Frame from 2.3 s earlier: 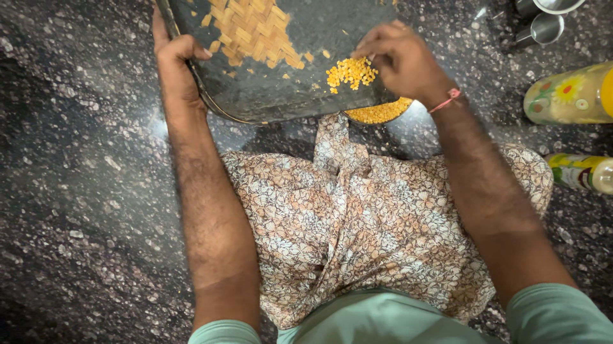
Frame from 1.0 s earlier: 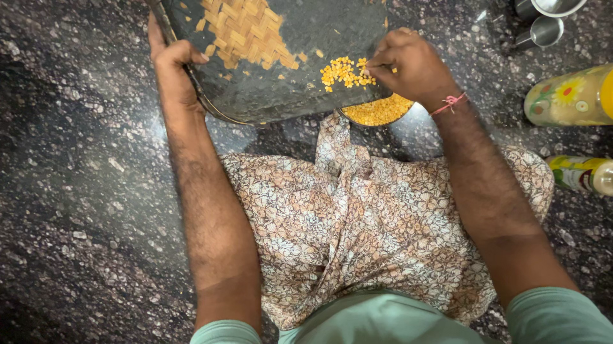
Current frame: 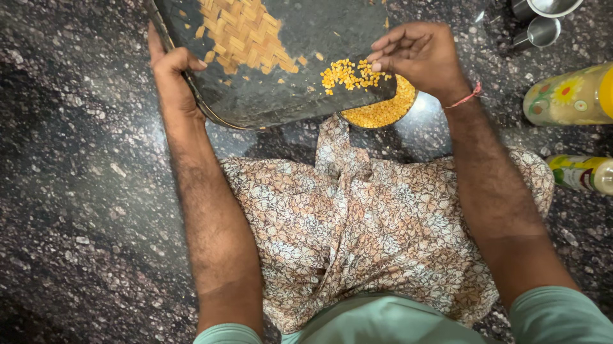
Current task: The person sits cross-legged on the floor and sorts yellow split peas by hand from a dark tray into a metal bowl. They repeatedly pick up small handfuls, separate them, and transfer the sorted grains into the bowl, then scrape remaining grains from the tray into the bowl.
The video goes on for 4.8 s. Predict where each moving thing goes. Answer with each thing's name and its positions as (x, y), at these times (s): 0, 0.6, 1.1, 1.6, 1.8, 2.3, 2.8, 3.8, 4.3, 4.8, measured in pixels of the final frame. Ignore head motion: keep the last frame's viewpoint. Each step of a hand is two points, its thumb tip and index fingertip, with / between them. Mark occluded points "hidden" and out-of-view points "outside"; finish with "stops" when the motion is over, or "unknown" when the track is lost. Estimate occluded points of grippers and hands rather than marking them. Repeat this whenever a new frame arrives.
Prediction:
small pile of yellow split peas: (352, 75) (351, 75) (349, 74) (333, 85) (338, 83) (341, 83) (344, 85) (356, 78) (355, 86) (364, 83)
right hand: (378, 58)/(377, 47) (376, 58)/(376, 59) (373, 60)/(366, 54) (350, 85)/(329, 78) (361, 83)/(341, 80) (362, 85)/(338, 83) (363, 87)/(335, 80) (376, 79)/(358, 74) (373, 87)/(351, 80) (384, 77)/(362, 72)

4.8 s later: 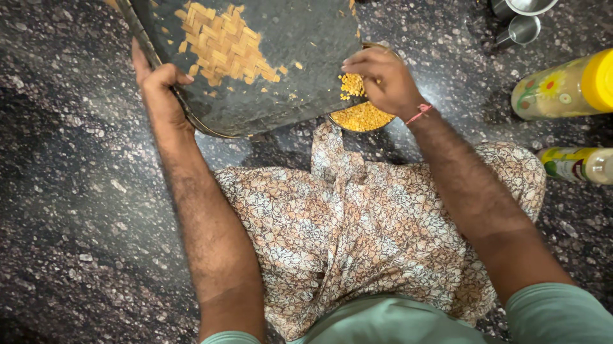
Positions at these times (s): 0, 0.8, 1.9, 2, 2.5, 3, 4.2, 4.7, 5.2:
dark woven winnowing tray: (250, 48) (242, 47) (240, 46) (238, 46) (237, 45) (235, 45) (164, 44) (201, 32) (190, 51)
left hand: (179, 76)/(149, 20) (174, 77)/(138, 26) (172, 78)/(136, 26) (172, 78)/(135, 25) (170, 79)/(130, 26) (169, 80)/(132, 28) (122, 92)/(11, 48) (213, 80)/outside (168, 83)/(40, 36)
right hand: (370, 78)/(349, 75) (372, 76)/(353, 78) (368, 79)/(347, 72) (364, 80)/(346, 78) (369, 76)/(351, 76) (377, 71)/(361, 69) (395, 58)/(390, 41) (408, 85)/(421, 83) (410, 94)/(411, 94)

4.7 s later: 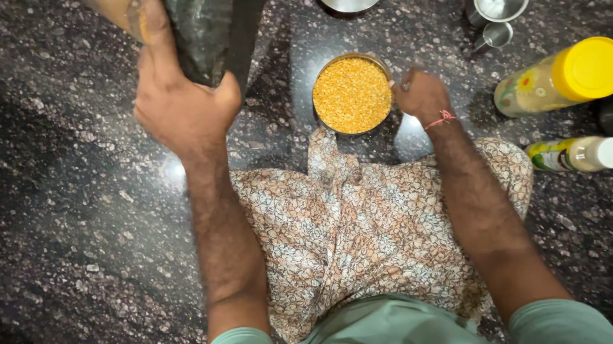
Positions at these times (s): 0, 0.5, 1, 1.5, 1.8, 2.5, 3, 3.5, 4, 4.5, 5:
dark woven winnowing tray: (196, 29) (189, 51) (275, 71) (349, 116) (350, 113) (353, 108) stops
steel bowl of yellow split peas: (352, 94) (358, 93) (437, 84) (375, 91) (354, 106) (362, 108) stops
round steel lid: (350, 3) (350, 3) (350, 3) (350, 3) (350, 3) (350, 3) (350, 3) (350, 3) outside outside (367, 111)
left hand: (211, 79)/outside (173, 86)/(72, 45) (234, 99)/(183, 74) (290, 130)/(289, 128) (294, 124)/(278, 121) (321, 84)/(324, 85) (324, 81)/(325, 81) (316, 73)/(312, 71) (315, 67)/(314, 64) (307, 59)/(297, 52) (321, 83)/(321, 86)
right hand: (392, 87)/(405, 84) (396, 96)/(398, 96) (479, 103)/(475, 103) (417, 105)/(415, 107) (390, 112)/(391, 113) (331, 111)/(347, 80) (351, 118)/(360, 86) (391, 119)/(391, 100) (346, 21)/(349, 13) outside (407, 107)/(401, 101)

